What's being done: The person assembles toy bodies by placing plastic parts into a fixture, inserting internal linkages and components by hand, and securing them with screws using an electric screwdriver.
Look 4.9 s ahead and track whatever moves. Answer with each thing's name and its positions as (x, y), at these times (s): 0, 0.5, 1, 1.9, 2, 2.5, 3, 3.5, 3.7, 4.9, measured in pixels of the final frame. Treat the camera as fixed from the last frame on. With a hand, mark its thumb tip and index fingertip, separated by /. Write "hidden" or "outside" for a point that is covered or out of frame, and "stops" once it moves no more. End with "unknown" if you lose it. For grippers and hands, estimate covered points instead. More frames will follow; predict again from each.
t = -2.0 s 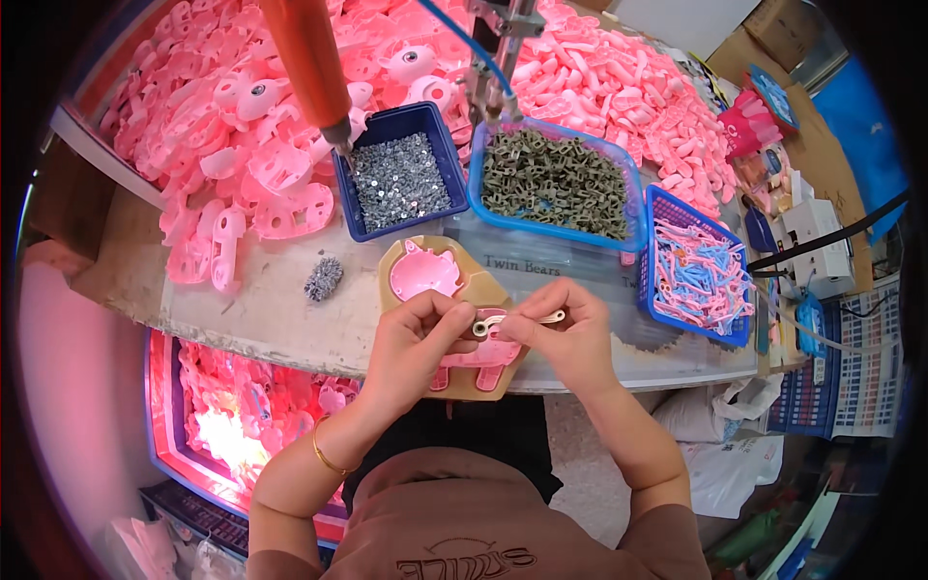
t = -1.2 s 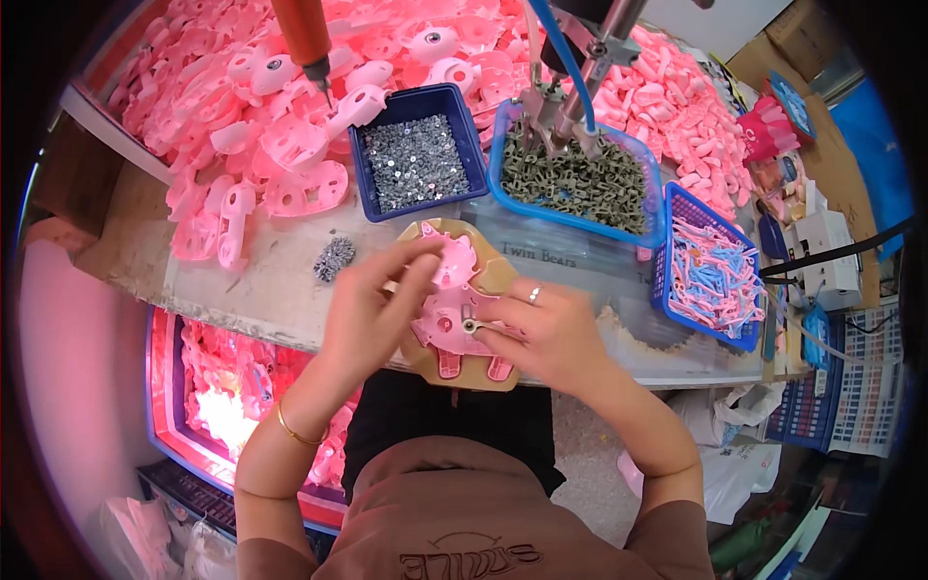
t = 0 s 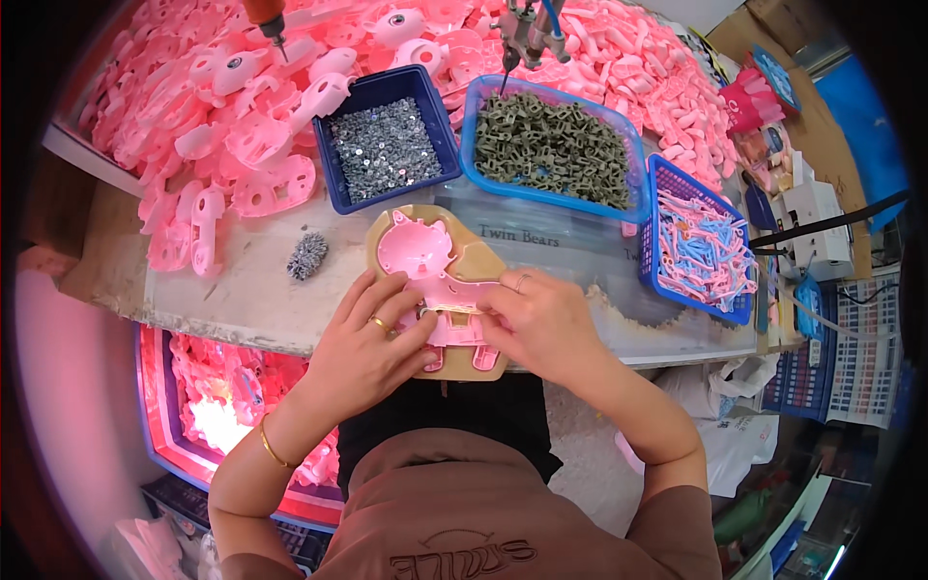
orange electric screwdriver: (265, 12) (265, 12) (370, 5) (506, 50) (509, 59) (518, 95) (576, 166) (564, 169) (591, 158) (577, 180)
left hand: (429, 356)/(428, 321) (408, 310)/(406, 279) (377, 168)/(374, 170) (428, 281)/(421, 266) (437, 293)/(425, 279) (457, 318)/(436, 299) (457, 342)/(466, 308) (459, 340)/(464, 307) (465, 340)/(459, 311) (464, 341)/(467, 309)
right hand: (487, 317)/(491, 309) (338, 172)/(347, 78) (288, 87)/(324, 25) (381, 225)/(371, 131) (380, 228)/(375, 139) (413, 248)/(409, 166) (479, 253)/(485, 201) (473, 256)/(479, 202) (487, 254)/(497, 184) (482, 256)/(498, 203)

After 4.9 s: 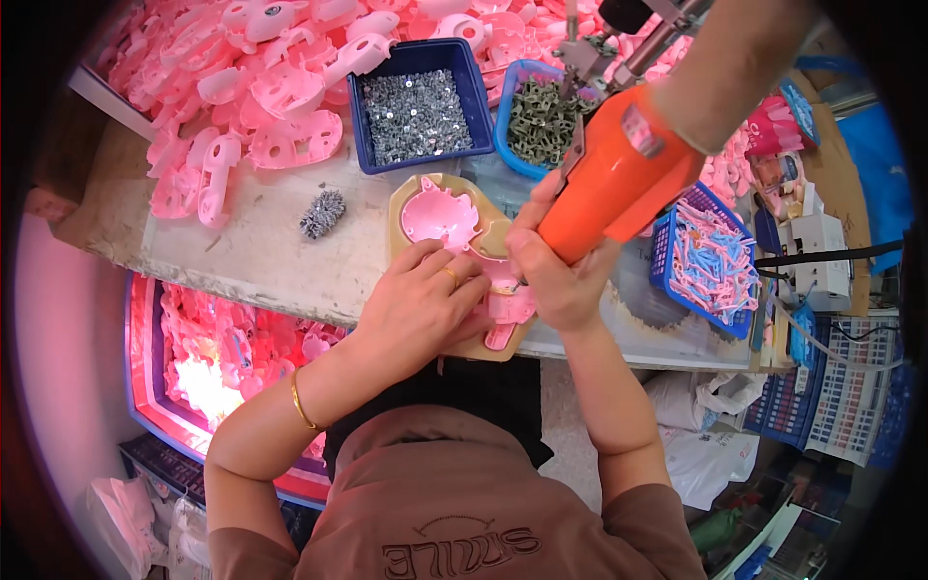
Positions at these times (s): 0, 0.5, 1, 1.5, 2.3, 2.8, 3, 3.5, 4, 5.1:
orange electric screwdriver: (616, 171) (537, 15) outside stops
black auto-feed screwdriver with blue hose: (631, 26) (631, 26) (630, 9) (656, 91) outside stops
pink pony body shell: (468, 261) (468, 261) (468, 261) (468, 261) (417, 303) hidden hidden hidden hidden hidden
cream linkage arm: (502, 290) (502, 290) (502, 290) (502, 290) (436, 329) hidden hidden hidden hidden hidden
pink toy leg: (497, 335) (497, 335) (497, 335) (497, 335) (430, 405) hidden hidden hidden hidden hidden
pink toy leg: hidden hidden hidden hidden hidden hidden (671, 130) (518, 310) (505, 294) (499, 337)
pink pony body shell: (216, 175) (216, 175) (216, 175) (216, 175) (216, 175) (216, 175) (216, 175) (216, 175) (216, 175) (170, 193)
left hand: (477, 317)/(485, 285) (465, 324)/(475, 281) (458, 333)/(477, 284) (459, 330)/(448, 297) (355, 381)/(351, 356) (307, 388)/(305, 326) (439, 350)/(467, 285) (496, 315)/(526, 285) (488, 354)/(513, 322) (173, 260)/(165, 226)
right hand: (515, 230)/(537, 180) (540, 133)/(545, 58) unknown

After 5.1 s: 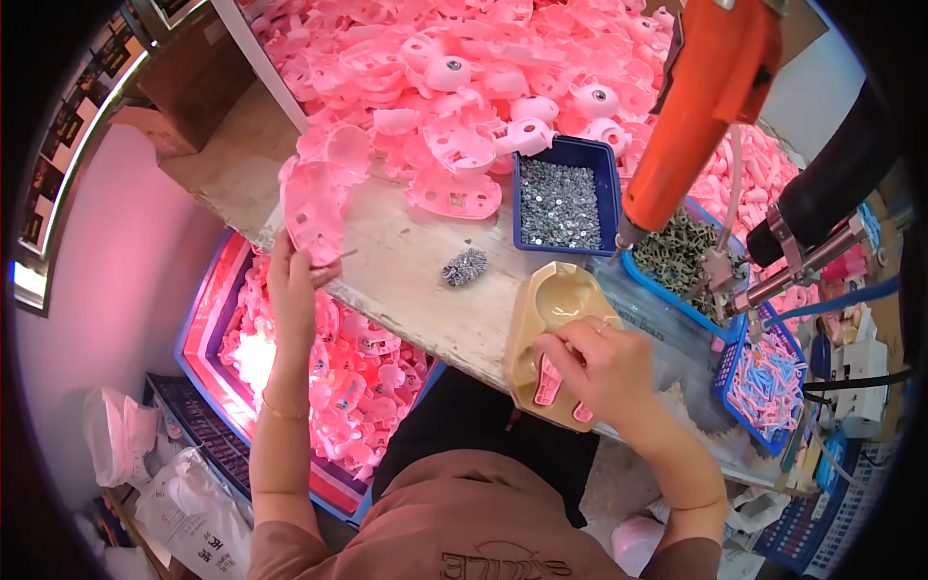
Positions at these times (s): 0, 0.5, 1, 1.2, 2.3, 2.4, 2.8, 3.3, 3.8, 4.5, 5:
pink pony body shell: (322, 191) (564, 306) (574, 342) (574, 343) (570, 343) (569, 341) (581, 342) (568, 340) stops
olive plastic connector: hidden hidden hidden hidden hidden hidden (706, 317) (627, 375) (620, 342) (614, 366) (592, 357)
pink linkage arm: hidden hidden hidden hidden hidden hidden hidden hidden (774, 350) (637, 368) (602, 367)
left hand: (307, 251)/(304, 217) (523, 393)/(520, 335) (558, 401)/(577, 336) (574, 404)/(595, 341) (573, 413)/(588, 348) (571, 412)/(589, 347) (596, 389)/(612, 331) (597, 354)/(606, 342) (584, 325)/(588, 324) (595, 343)/(592, 351) (567, 323)/(570, 317)
right hand: (540, 350)/(562, 344) (548, 370)/(586, 295) (596, 408)/(622, 346) (592, 407)/(619, 349) (677, 268)/(684, 262) (669, 266)/(677, 261) (692, 313)/(688, 310) (748, 353)/(748, 342) (761, 341)/(764, 339) (620, 373)/(629, 362) (585, 374)/(589, 356)

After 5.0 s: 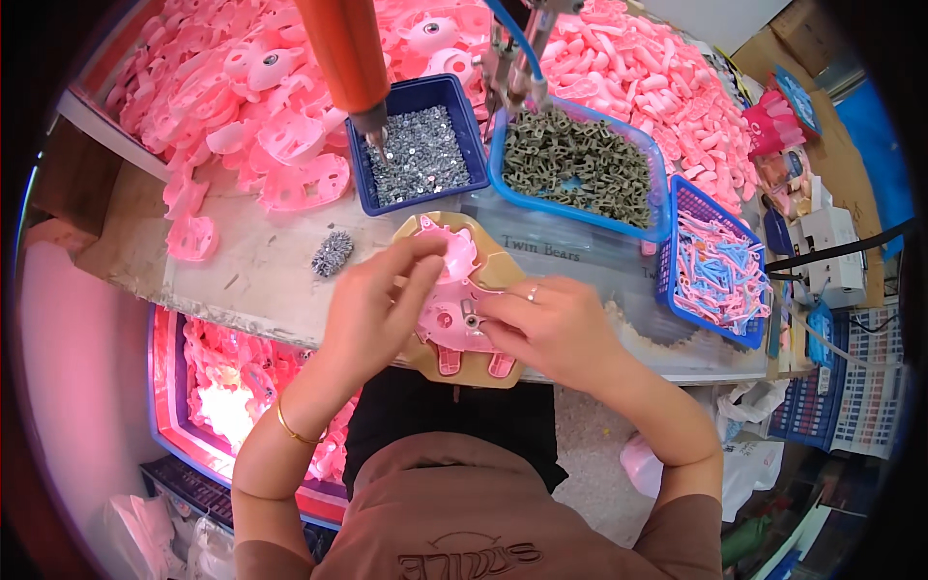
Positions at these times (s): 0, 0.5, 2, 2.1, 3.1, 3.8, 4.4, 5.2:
orange electric screwdriver: (345, 55) (345, 55) (418, 11) (424, 8) (497, 29) (590, 106) (607, 193) (540, 90)
black auto-feed screwdriver with blue hose: (519, 43) (519, 43) (519, 43) (519, 43) (519, 43) (519, 43) (519, 43) (564, 52)
olive plastic connector: (468, 313) hidden (428, 310) stops
left hand: (447, 280)/(453, 271) (437, 339)/(441, 317) (398, 183)/(396, 174) (407, 179)/(405, 170) (414, 187)/(417, 181) (490, 307)/(480, 287) (489, 346)/(493, 305) (467, 352)/(469, 307)
right hand: (490, 327)/(487, 307) (465, 324)/(472, 314) (341, 75)/(371, 11) (351, 85)/(380, 20) (433, 129)/(423, 60) (462, 215)/(455, 156) (514, 263)/(514, 230) (487, 205)/(496, 112)

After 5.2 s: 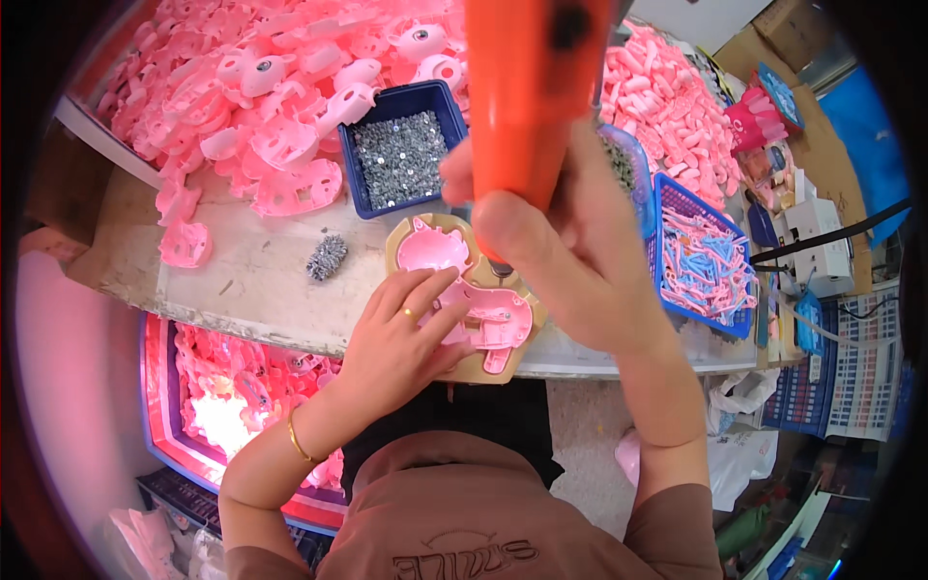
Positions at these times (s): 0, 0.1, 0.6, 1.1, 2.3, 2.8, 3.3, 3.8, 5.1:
orange electric screwdriver: (529, 94) (501, 86) outside stops
black auto-feed screwdriver with blue hose: (575, 17) (576, 25) (577, 64) (594, 125) outside stops
pink toy leg: hidden hidden hidden hidden hidden (651, 134) (586, 307) (497, 345) (496, 360)
left hand: (461, 351)/(462, 306) (450, 357)/(451, 312) (454, 364)/(463, 317) (462, 362)/(466, 318) (234, 417)/(221, 367) (401, 404)/(411, 367) (545, 360)/(588, 338) (479, 392)/(503, 370) (288, 189)/(299, 157)
right hand: (485, 202)/(490, 115) (536, 145)/(535, 64) outside (496, 105)/(462, 32) (650, 159)/(650, 159) (652, 144)/(660, 136) (596, 306)/(580, 290) (663, 140)/(664, 133) (461, 323)/(459, 310)

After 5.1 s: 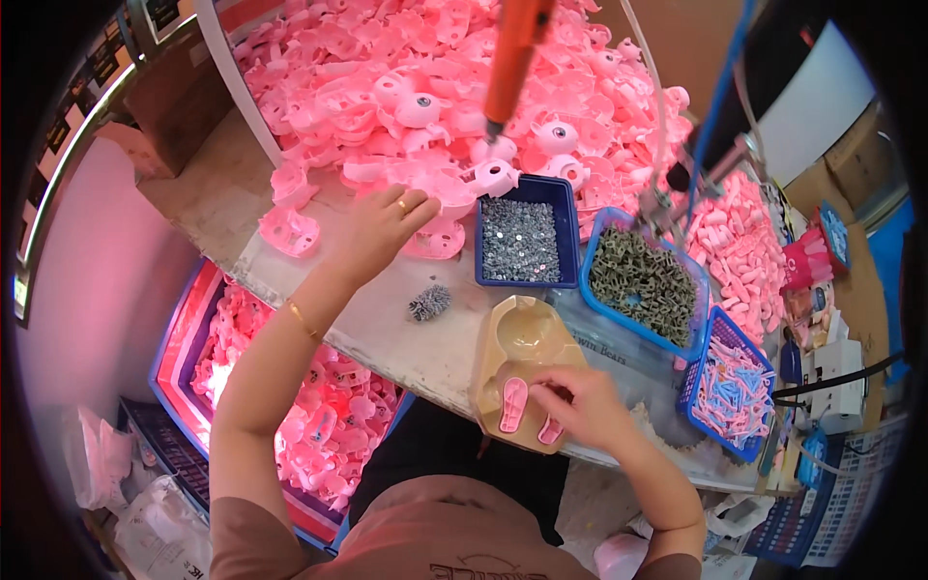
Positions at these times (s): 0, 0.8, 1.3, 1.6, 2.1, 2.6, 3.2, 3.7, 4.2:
pink toy leg: (512, 405) hidden hidden hidden hidden hidden (523, 421) stops
pink pony body shell: (413, 186) (542, 365) (537, 370) (538, 371) (534, 369) (538, 370) (553, 373) stops
olive plastic connector: hidden hidden hidden hidden hidden hidden (595, 362) (560, 381) (535, 383)
left hand: (409, 226)/(429, 202) (522, 432)/(564, 409) (516, 415)/(539, 357) (518, 417)/(544, 360) (512, 413)/(537, 355) (518, 422)/(540, 359) (559, 379)/(566, 336) (554, 366)/(559, 363) (528, 369)/(534, 369)
right hand: (531, 394)/(530, 382) (619, 379)/(615, 373) (568, 428)/(578, 380) (568, 430)/(579, 387) (582, 406)/(589, 373) (640, 291)/(650, 281) (604, 348)/(601, 344) (632, 261)/(646, 237) (681, 310)/(679, 295)

